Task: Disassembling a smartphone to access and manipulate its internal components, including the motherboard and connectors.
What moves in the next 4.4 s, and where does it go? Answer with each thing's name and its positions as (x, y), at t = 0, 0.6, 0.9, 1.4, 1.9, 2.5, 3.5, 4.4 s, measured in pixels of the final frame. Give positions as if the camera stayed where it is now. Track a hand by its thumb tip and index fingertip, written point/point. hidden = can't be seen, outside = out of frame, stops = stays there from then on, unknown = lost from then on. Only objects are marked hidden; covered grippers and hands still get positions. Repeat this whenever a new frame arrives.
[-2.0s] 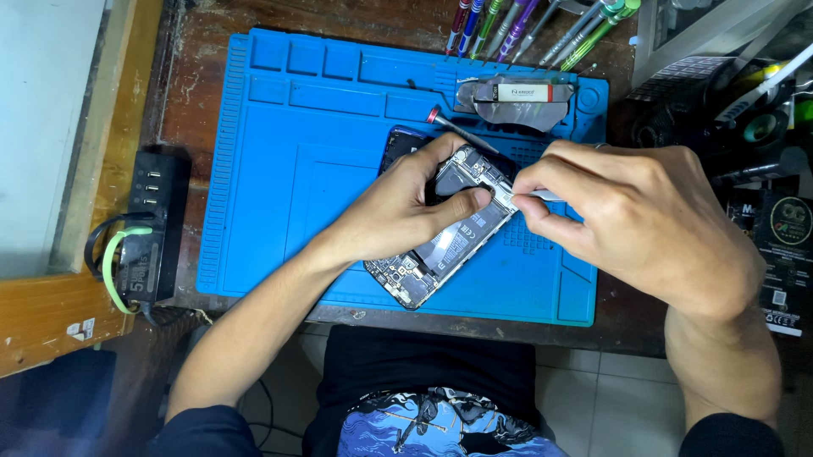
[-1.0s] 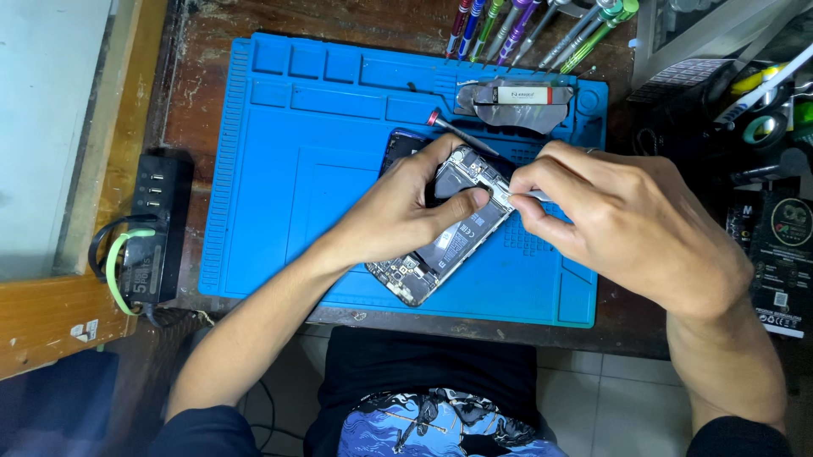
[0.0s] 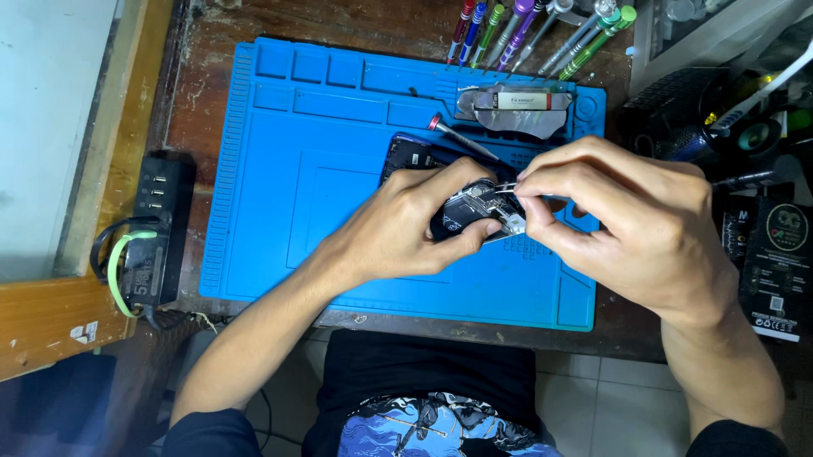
opened smartphone frame with battery: (453, 220) (456, 238) (454, 241) (454, 241) (450, 241) (427, 258) (426, 269) (431, 264)
metal tweezers: (549, 194) (504, 227) (500, 231) (494, 234) (492, 233) (526, 221) (464, 242) (460, 244)
phone motherboard: (485, 203) (484, 229) (482, 232) (482, 234) (478, 233) (457, 244) (450, 258) (452, 260)
left hand: (495, 225)/(491, 192) (496, 248)/(494, 218) (493, 251)/(496, 221) (493, 252)/(495, 225) (488, 250)/(494, 227) (453, 274)/(456, 230) (440, 283)/(430, 254) (440, 285)/(444, 255)
right hand: (528, 174)/(530, 189) (518, 225)/(526, 222) (514, 227)/(524, 225) (512, 244)/(514, 231) (506, 246)/(513, 227) (502, 232)/(506, 218) (477, 245)/(472, 244) (479, 247)/(480, 247)

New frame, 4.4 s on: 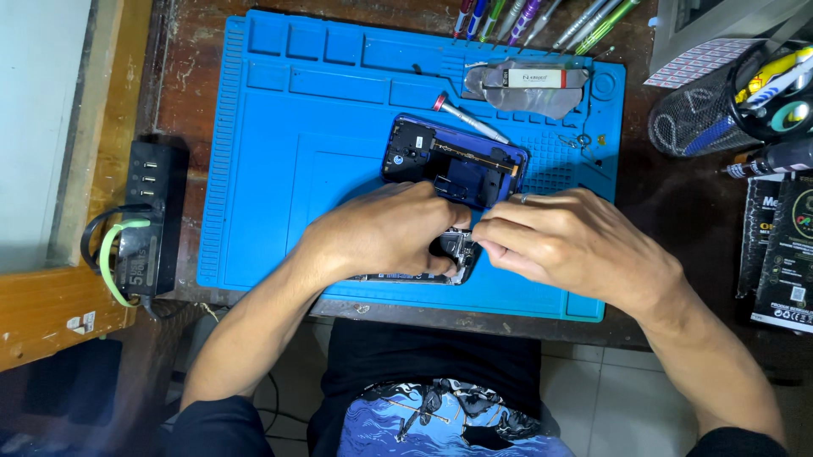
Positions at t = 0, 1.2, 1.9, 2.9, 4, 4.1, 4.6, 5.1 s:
opened smartphone frame with battery: (437, 253) (437, 251) (424, 254) (501, 165) (497, 198) (498, 199) (496, 199) (492, 194)
metal tweezers: (467, 234) (466, 233) (502, 203) hidden (605, 162) (601, 163) (597, 193) (586, 199)
phone motherboard: (459, 249) (460, 250) (467, 228) (569, 166) (509, 152) (509, 151) (508, 149) (501, 144)
left hand: (445, 275)/(450, 244) (446, 278)/(474, 238) (463, 255)/(460, 216) (433, 101)/(448, 141) (504, 187)/(513, 149) (502, 183)/(516, 147) (494, 185)/(508, 147) (487, 181)/(507, 134)
right hand: (487, 236)/(488, 236) (487, 237)/(491, 239) (517, 203)/(511, 201) (595, 138)/(570, 122) (609, 170)/(595, 117) (598, 167)/(603, 154) (570, 169)/(588, 174) (560, 168)/(576, 173)

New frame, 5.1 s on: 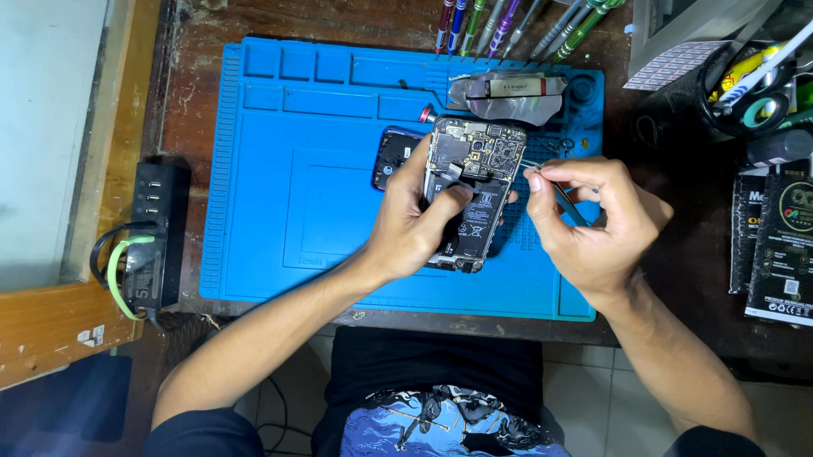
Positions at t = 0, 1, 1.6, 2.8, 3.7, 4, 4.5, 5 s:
opened smartphone frame with battery: (473, 197) (473, 191) (473, 191) (465, 196) (459, 194) stops
metal tweezers: (564, 198) (564, 200) (559, 184) (577, 195) (535, 185) (528, 185) (528, 187) (508, 188)
phone motherboard: (479, 150) (482, 156) (486, 166) (465, 149) (463, 144) stops
left hand: (468, 184)/(484, 140) (476, 192)/(480, 154) (475, 204)/(468, 176) (472, 171)/(477, 154) (452, 166)/(467, 149) (452, 165)/(464, 156) (454, 167)/(467, 148) (453, 169)/(462, 166)
right hand: (537, 170)/(552, 174) (539, 171)/(549, 177) (533, 170)/(546, 176) (550, 168)/(565, 170) (511, 179)/(514, 190) (505, 178)/(509, 191) (515, 177)/(506, 193) (501, 184)/(495, 201)

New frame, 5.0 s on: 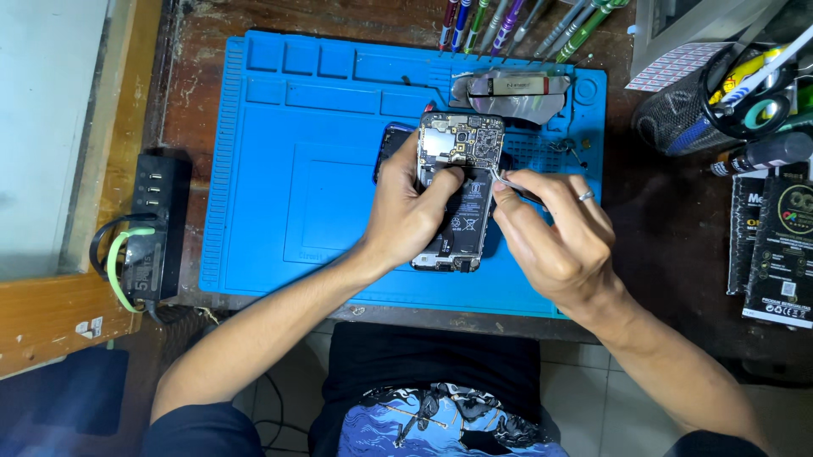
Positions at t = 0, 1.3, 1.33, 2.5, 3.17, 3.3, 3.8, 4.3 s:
metal tweezers: (511, 185) (510, 178) (510, 178) (564, 177) (544, 169) (545, 169) (545, 172) (556, 166)
phone motherboard: (461, 142) (459, 143) (461, 143) (471, 146) (478, 149) (478, 149) (481, 148) (500, 141)
left hand: (456, 165)/(464, 162) (455, 171)/(460, 121) (454, 171)/(457, 115) (459, 171)/(474, 114) (461, 181)/(456, 96) (461, 181)/(455, 97) (464, 178)/(459, 96) (455, 176)/(461, 96)
right hand: (504, 181)/(497, 198) (508, 172)/(496, 187) (509, 169)/(497, 184) (515, 169)/(543, 150) (503, 164)/(505, 161) (504, 164)/(508, 163) (506, 166)/(509, 164) (523, 159)/(528, 152)

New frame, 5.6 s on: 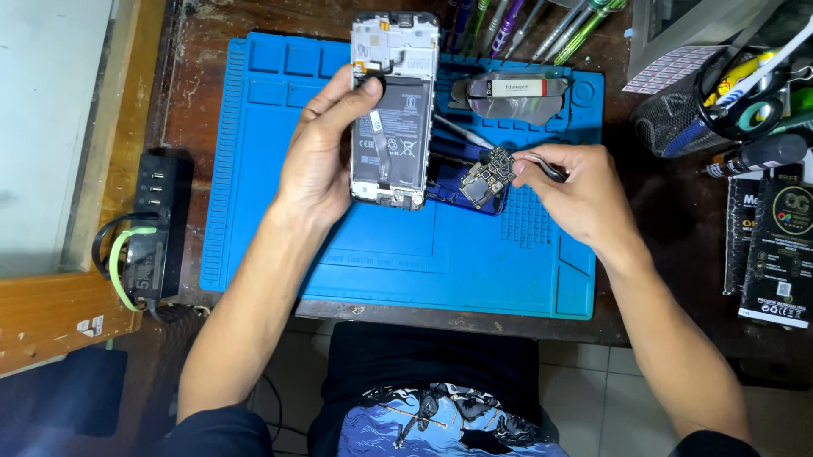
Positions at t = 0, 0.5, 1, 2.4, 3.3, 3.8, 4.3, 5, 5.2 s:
opened smartphone frame with battery: (391, 112) (405, 125) (407, 122) (498, 142) (480, 221) (468, 228) (473, 231) (459, 225) (460, 226)
metal tweezers: (546, 166) (542, 167) (537, 172) (658, 105) (565, 128) (594, 167) (565, 188) (529, 210) (529, 208)
left hand: (379, 89)/(378, 64) (389, 100)/(392, 77) (393, 102)/(396, 80) (332, 92)/(457, 106) (500, 212)/(515, 216) (489, 207)/(503, 201) (490, 235)/(500, 215) (468, 187)/(474, 165) (472, 191)/(476, 173)
right hand: (518, 165)/(509, 161) (506, 168)/(508, 157) (507, 165)/(505, 158) (602, 70)/(574, 61) (510, 132)/(499, 112) (567, 164)/(549, 158) (562, 194)/(549, 134) (509, 185)/(513, 188) (509, 190)/(518, 191)

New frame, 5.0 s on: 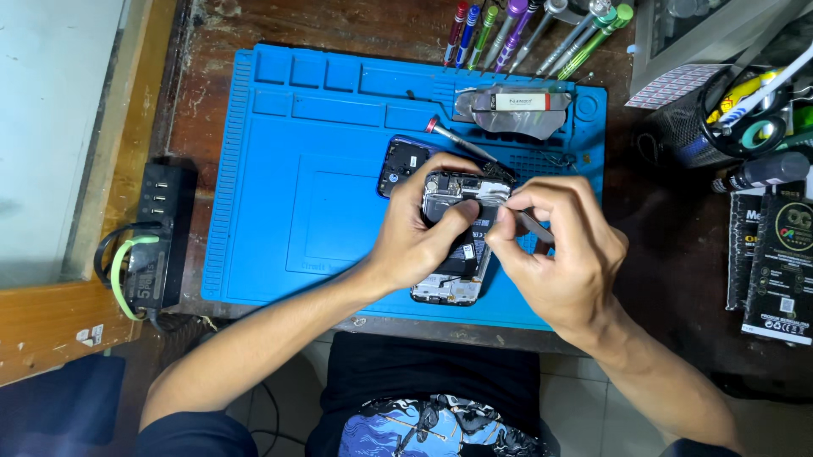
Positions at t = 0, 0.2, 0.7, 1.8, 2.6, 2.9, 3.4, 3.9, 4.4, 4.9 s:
metal tweezers: (532, 225) (532, 223) (529, 223) (530, 222) (490, 265) (489, 267) (489, 265) (478, 261) stops
left hand: (472, 202)/(478, 179) (476, 205)/(479, 187) (472, 204)/(476, 186) (471, 205)/(473, 196) (477, 243)/(487, 225) (480, 253)/(491, 231) (480, 252)/(491, 232) (476, 244)/(488, 223) (482, 254)/(492, 230) (480, 252)/(491, 232)
right hand: (512, 200)/(517, 203) (512, 204)/(522, 206) (511, 200)/(516, 201) (499, 199)/(514, 194) (506, 263)/(507, 263) (502, 267)/(508, 265) (502, 267)/(508, 268) (479, 282)/(496, 272) (492, 259)/(510, 268) (495, 256)/(510, 265)

